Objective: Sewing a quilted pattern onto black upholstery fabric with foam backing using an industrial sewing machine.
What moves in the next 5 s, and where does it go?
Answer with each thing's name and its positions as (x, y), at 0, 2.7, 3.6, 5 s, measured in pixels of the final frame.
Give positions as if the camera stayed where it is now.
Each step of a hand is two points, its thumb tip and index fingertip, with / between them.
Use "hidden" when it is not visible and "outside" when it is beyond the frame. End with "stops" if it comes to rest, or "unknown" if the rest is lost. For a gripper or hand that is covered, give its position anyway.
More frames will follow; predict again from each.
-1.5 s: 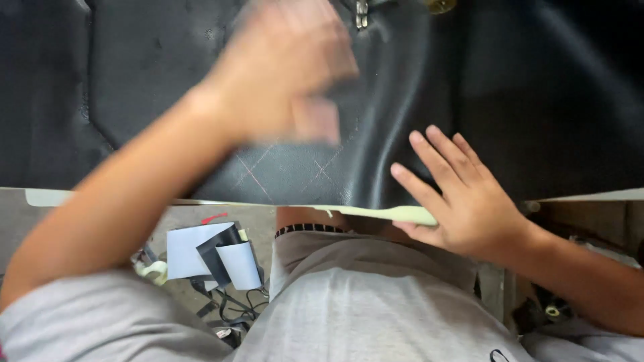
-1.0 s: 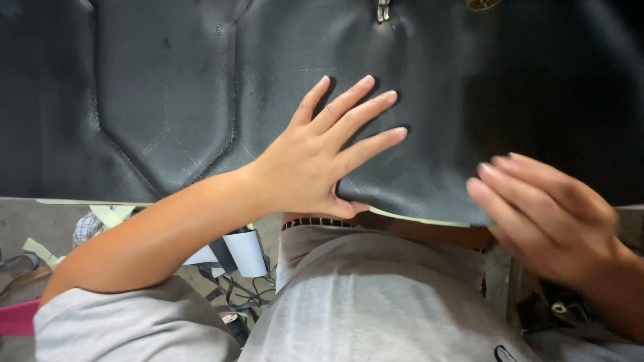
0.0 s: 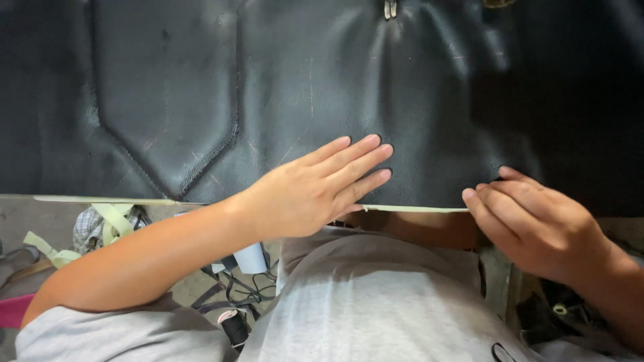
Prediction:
black foam-backed upholstery fabric: (352, 75) (352, 44) (349, 18) (327, 6)
left hand: (360, 208)/(390, 172) (381, 143)/(367, 136) (365, 112)/(388, 98) outside
right hand: (482, 199)/(468, 194) (426, 92)/(399, 60) (442, 120)/(422, 81) (478, 65)/(452, 56)

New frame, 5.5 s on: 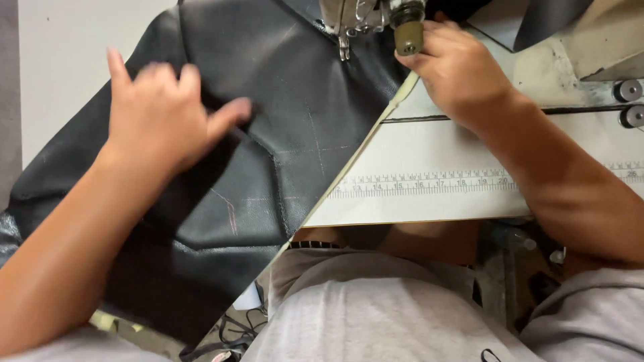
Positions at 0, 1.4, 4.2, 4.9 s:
black foam-backed upholstery fabric: (277, 101) (232, 93) hidden (292, 147)
left hand: (250, 111)/(182, 89) (336, 148)/(323, 42) unknown
right hand: (405, 65)/(396, 56) (430, 44)/(401, 55) (519, 130)/(529, 114) (418, 157)/(410, 122)

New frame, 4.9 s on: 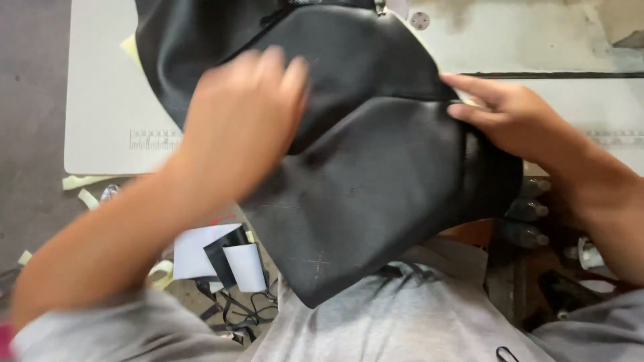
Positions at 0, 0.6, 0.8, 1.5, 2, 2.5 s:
black foam-backed upholstery fabric: (327, 101) (334, 95) (327, 94) (346, 85) (354, 75) (376, 62)
left hand: (297, 96)/(282, 103) (370, 64)/(377, 24) (379, 86)/(370, 20) (386, 101)/(363, 0) (386, 98)/outside (383, 84)/outside
right hand: (455, 109)/(446, 80) (458, 97)/(446, 70) (471, 123)/(470, 77) (474, 78)/(478, 43) (472, 60)/(475, 25) (472, 49)/(479, 13)

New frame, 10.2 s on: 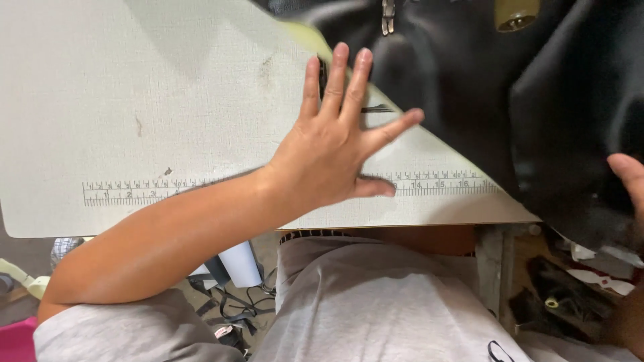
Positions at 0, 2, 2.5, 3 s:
black foam-backed upholstery fabric: (533, 85) (590, 131) (516, 135) (511, 131)
left hand: (393, 196)/(426, 111) (419, 206)/(449, 132) (395, 195)/(397, 131) (385, 191)/(411, 102)

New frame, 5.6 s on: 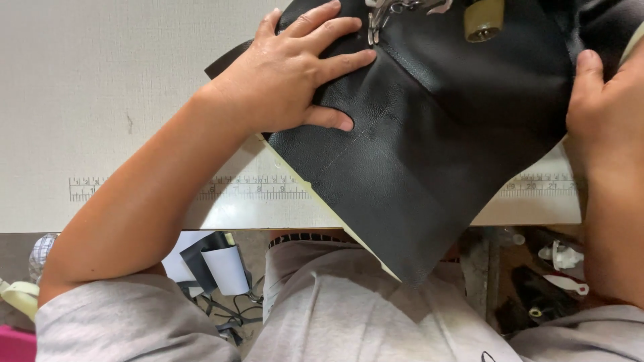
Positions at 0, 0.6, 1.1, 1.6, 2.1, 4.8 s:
black foam-backed upholstery fabric: (448, 96) (450, 86) (442, 96) (449, 94) (447, 96) (438, 27)
left hand: (352, 127)/(372, 53) (354, 125)/(374, 53) (309, 117)/(338, 48) (375, 185)/(380, 115) (376, 204)/(375, 127) (358, 75)/(357, 7)

